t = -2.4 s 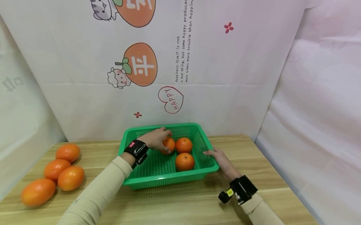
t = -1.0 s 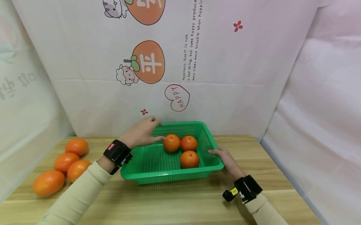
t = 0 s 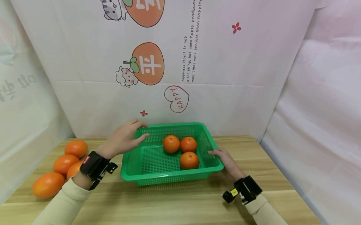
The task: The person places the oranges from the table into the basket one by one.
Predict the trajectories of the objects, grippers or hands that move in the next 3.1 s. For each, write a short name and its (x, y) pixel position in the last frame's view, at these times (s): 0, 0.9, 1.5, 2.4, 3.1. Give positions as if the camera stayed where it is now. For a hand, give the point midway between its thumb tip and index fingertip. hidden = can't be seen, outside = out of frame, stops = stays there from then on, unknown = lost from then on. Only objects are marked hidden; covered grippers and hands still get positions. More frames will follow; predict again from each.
orange: (73, 171) (73, 171) (73, 171) (93, 171) (98, 170)
left hand: (151, 133) (124, 143) (107, 153) (103, 172) (107, 176)

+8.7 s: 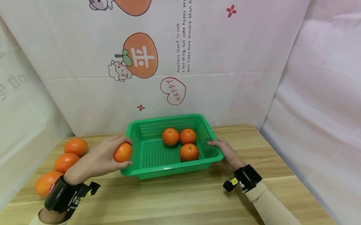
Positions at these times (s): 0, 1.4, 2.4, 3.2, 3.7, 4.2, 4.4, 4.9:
orange: (122, 153) (140, 151) (149, 148) (157, 146) (164, 146) (170, 148) (171, 149) (174, 151)
left hand: (136, 154) (152, 156) (159, 153) (167, 151) (173, 151) (179, 153) (180, 154) (182, 156)

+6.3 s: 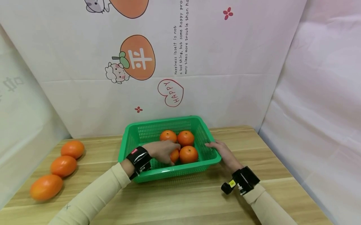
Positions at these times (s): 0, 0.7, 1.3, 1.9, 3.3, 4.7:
left hand: (180, 160) (182, 160) (182, 161) (183, 159) (183, 158) (173, 152)

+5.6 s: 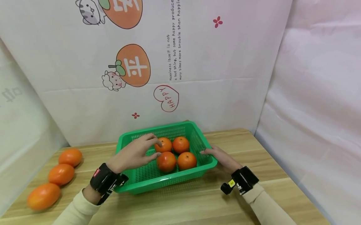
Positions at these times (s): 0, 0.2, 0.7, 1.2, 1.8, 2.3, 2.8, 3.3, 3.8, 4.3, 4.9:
left hand: (164, 153) (163, 152) (154, 150) (142, 153) (132, 155) (123, 157) (112, 157) (96, 161) (90, 165) (87, 167) (79, 168)

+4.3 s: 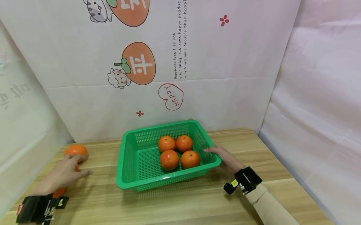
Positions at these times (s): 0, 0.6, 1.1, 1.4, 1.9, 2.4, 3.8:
orange: (74, 167) (69, 168) (69, 166) (69, 166) (70, 167) (71, 167) (90, 168)
left hand: (93, 164) (85, 164) (78, 163) (76, 163) (77, 163) (78, 165) (100, 168)

